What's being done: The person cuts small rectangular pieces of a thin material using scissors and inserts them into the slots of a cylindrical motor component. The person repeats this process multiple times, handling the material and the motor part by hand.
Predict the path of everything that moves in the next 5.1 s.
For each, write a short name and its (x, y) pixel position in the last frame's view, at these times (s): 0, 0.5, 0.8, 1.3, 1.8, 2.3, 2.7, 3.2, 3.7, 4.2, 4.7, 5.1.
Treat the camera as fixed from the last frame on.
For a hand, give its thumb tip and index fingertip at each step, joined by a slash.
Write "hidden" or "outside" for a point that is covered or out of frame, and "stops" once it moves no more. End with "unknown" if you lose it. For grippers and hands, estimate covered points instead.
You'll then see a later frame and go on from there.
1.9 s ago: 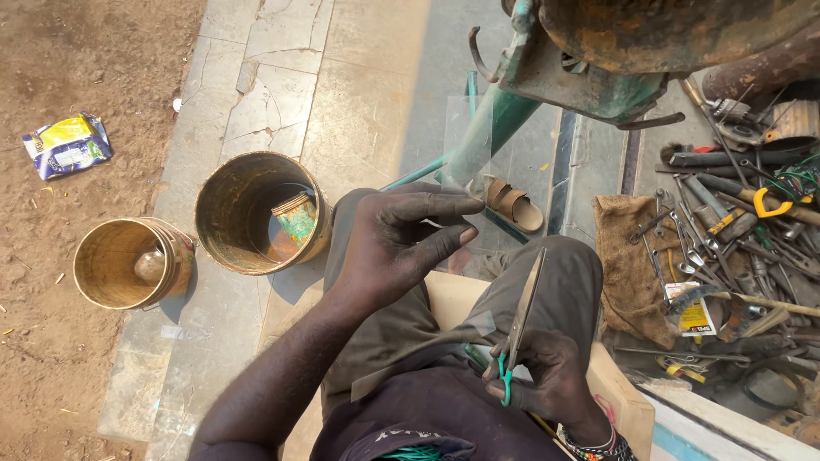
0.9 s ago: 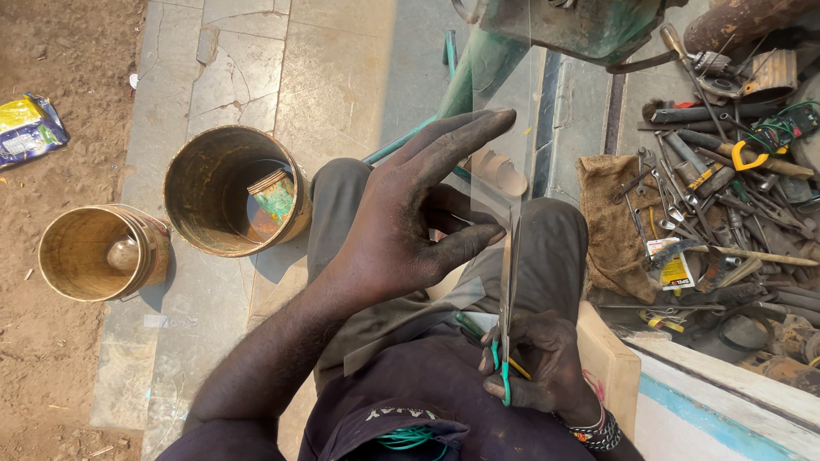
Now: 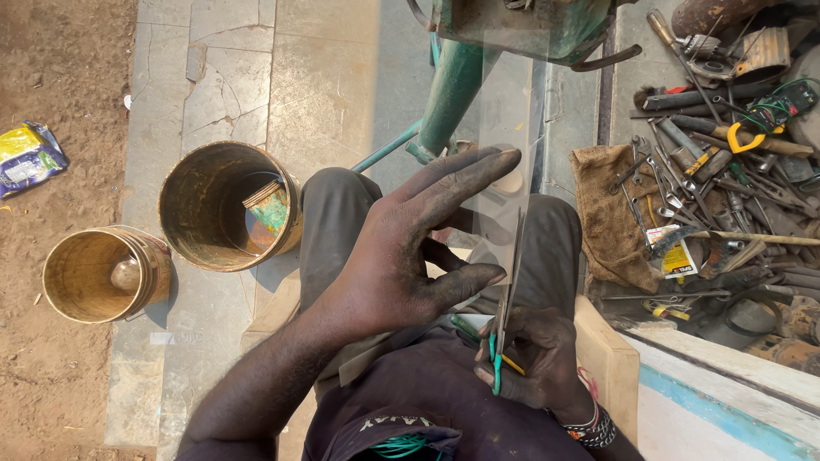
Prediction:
green-handled scissors: (505, 307) (523, 300) (530, 282) (557, 272) (555, 265) (601, 282) (605, 295) (567, 310) (519, 301) (497, 293) (501, 283) (510, 271)
translucent plastic strip: (504, 173) (528, 209) (520, 246) (555, 237) (554, 236) (413, 316) (438, 311) (422, 285) (405, 185) (447, 177) (482, 159) (495, 180)
translucent plastic strip: hidden hidden hidden hidden hidden (472, 297) (443, 323) (442, 324) (440, 106) (475, 61) (502, 76) (519, 86)
left hand: (493, 282)/(507, 157) (509, 316)/(535, 192) (516, 326)/(548, 204) (522, 352)/(559, 244) (522, 352)/(562, 247) (438, 271)/(428, 192) (439, 318)/(435, 291) (439, 326)/(450, 282) (450, 243)/(450, 179) (490, 219)/(497, 119) (499, 232)/(521, 122) (512, 252)/(539, 122)
right hand: (480, 372)/(483, 338) (490, 360)/(497, 322) (489, 348)/(495, 320) (512, 345)/(522, 286) (515, 339)/(524, 292) (544, 350)/(553, 296) (552, 347)/(564, 303) (528, 359)/(536, 320) (497, 372)/(493, 321) (473, 364)/(471, 319) (472, 351)/(486, 325) (479, 340)/(491, 312)

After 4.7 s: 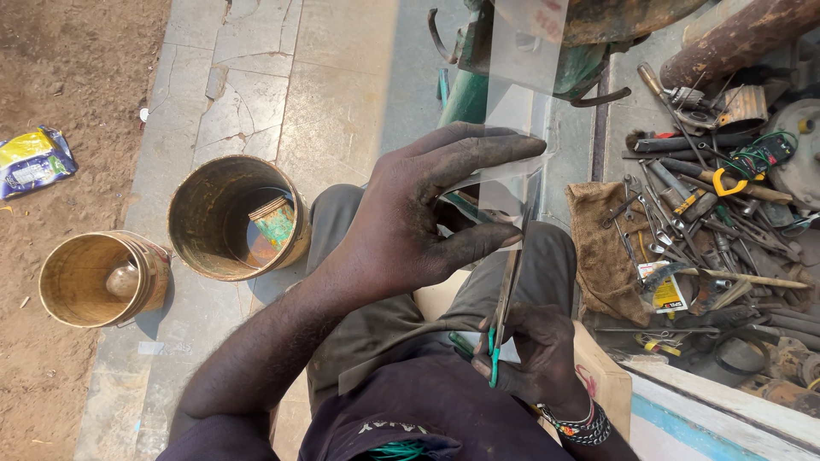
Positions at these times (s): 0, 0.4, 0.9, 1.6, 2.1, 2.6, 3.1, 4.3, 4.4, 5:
green-handled scissors: (505, 297) (514, 286) (530, 287) (535, 284) (549, 279) (546, 295) (528, 396) stops
translucent plastic strip: (497, 177) (507, 196) (522, 231) (516, 231) (539, 250) (522, 241) (477, 219) hidden hidden (453, 226)
translucent plastic strip: (519, 109) (532, 117) (555, 157) (544, 238) (549, 269) (535, 216) (502, 225) (483, 250) (479, 239) (492, 248)
left hand: (509, 242)/(532, 146) (520, 260)/(547, 148) (527, 294)/(562, 167) (540, 273)/(559, 176) (540, 301)/(563, 205) (520, 275)/(536, 208) (498, 233)/(505, 228) (480, 248)/(480, 247) (465, 237)/(468, 233) (489, 251)/(485, 247)
right hand: (475, 362)/(489, 338) (482, 353)/(494, 325) (494, 342)/(507, 302) (499, 354)/(506, 311) (506, 332)/(515, 292) (513, 341)/(523, 318) (533, 354)/(528, 330) (501, 256)/(500, 243) stops

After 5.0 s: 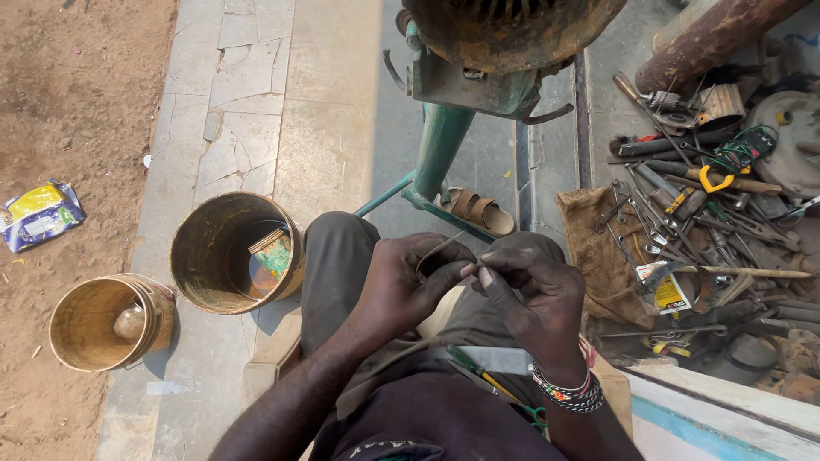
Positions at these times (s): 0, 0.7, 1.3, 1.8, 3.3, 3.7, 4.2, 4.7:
translucent plastic strip: (439, 248) (439, 241) (446, 243) (462, 258) (494, 300) (454, 282) (463, 289) (488, 273)
translucent plastic strip: (477, 266) (475, 268) (473, 271) (476, 281) (495, 269) (493, 271) (493, 273) (477, 257)
left hand: (475, 270)/(472, 266) (467, 264)/(464, 273) (464, 268)/(468, 269) (466, 277)/(461, 272) (480, 286)/(490, 261) (457, 270)/(466, 252) (467, 290)/(485, 262) (487, 295)/(473, 256)
right hand: (485, 274)/(486, 260) (487, 275)/(488, 262) (485, 278)/(486, 266) (485, 284)/(485, 276) (485, 298)/(512, 277) (507, 274)/(512, 266) (492, 275)/(499, 262) (499, 271)/(510, 263)

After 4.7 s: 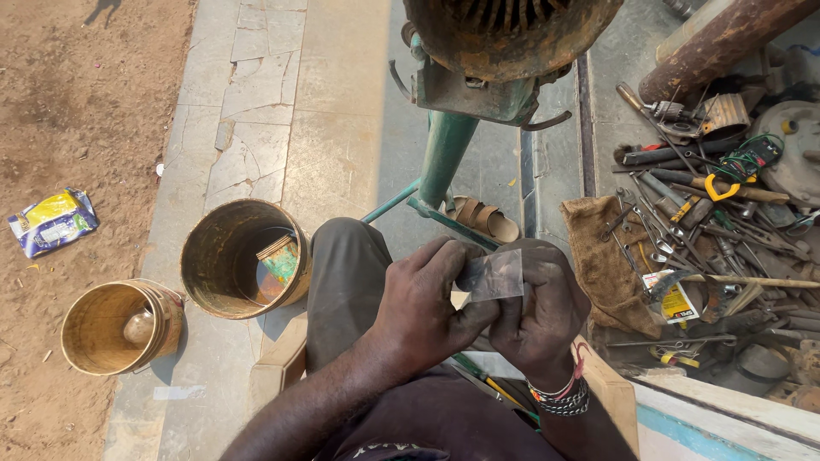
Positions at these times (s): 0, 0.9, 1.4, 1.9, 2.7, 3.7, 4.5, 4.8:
translucent plastic strip: (491, 277) (448, 253) (442, 250) (467, 270) (448, 279) (481, 310) (454, 277) (462, 285)
translucent plastic strip: (480, 261) (478, 266) (478, 286) (482, 288) (493, 262) (500, 271) (487, 271) (490, 267)
left hand: (491, 299)/(476, 260) (474, 264)/(475, 260) (471, 267)/(469, 270) (476, 287)/(464, 281) (463, 271)/(475, 250) (470, 276)/(472, 265) (472, 281)/(471, 250) (470, 291)/(480, 258)
right hand: (502, 275)/(512, 267) (486, 268)/(492, 257) (487, 273)/(491, 265) (488, 284)/(488, 279) (494, 268)/(512, 243) (523, 271)/(527, 266) (497, 270)/(502, 266) (490, 272)/(494, 265)

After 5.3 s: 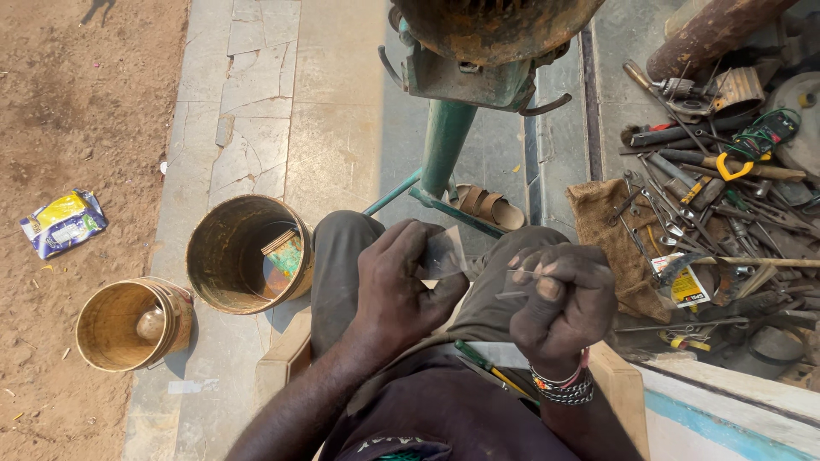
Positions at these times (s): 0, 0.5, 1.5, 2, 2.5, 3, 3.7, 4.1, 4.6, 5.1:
translucent plastic strip: (441, 255) (437, 277) (504, 37) (501, 40) (488, 53) (485, 52) (465, 47) (460, 54) (468, 96) (492, 219)
translucent plastic strip: (512, 275) (488, 256) outside hidden hidden hidden (578, 15) (565, 37) (565, 21) hidden
left hand: (454, 264)/(442, 240) (460, 270)/(484, 261) (544, 76)/outside (539, 59)/outside (506, 70)/outside (500, 70)/outside (481, 65)/outside (474, 72)/outside (503, 120)/outside (487, 229)/(483, 227)
right hand: (550, 271)/(554, 261) (488, 280)/(485, 243) outside (547, 4)/outside (538, 32)/(575, 12) (546, 40)/outside (549, 64)/(558, 28) (550, 122)/(546, 43) (547, 129)/(545, 23) (498, 236)/(499, 208)

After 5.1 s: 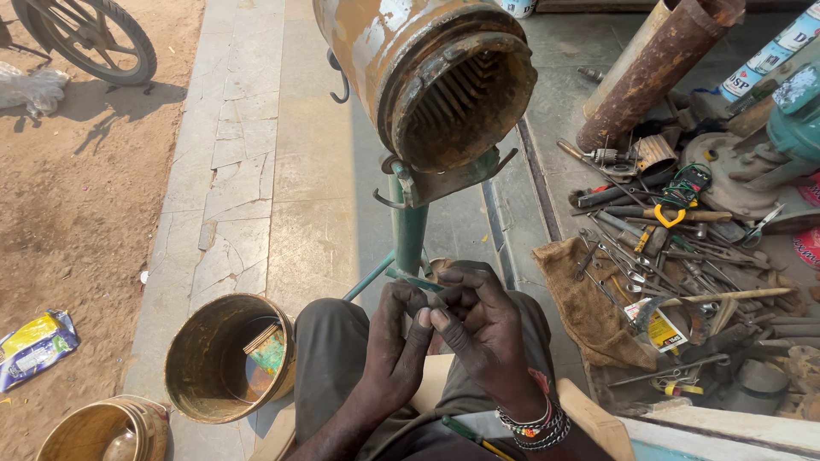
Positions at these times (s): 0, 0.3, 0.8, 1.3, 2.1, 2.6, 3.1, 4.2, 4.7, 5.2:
translucent plastic strip: (432, 300) (431, 327) (424, 323) (424, 334) (394, 294) (429, 322) (424, 326) (408, 320) (427, 335) (425, 327)
left hand: (429, 309)/(426, 307) (430, 330)/(426, 313) (416, 332)/(422, 325) (416, 336)/(416, 330) (418, 320)/(416, 302) (420, 329)/(421, 317) (406, 321)/(407, 315) (402, 305)/(408, 284) (424, 333)/(423, 324) (417, 320)/(421, 322)
right hand: (438, 314)/(437, 289) (440, 324)/(440, 313) (439, 337)/(437, 321) (433, 336)/(433, 324) (430, 330)/(438, 307) (437, 323)/(438, 313) (451, 323)/(448, 309) (437, 378)/(441, 370) (433, 330)/(431, 320) (435, 328)/(433, 315)

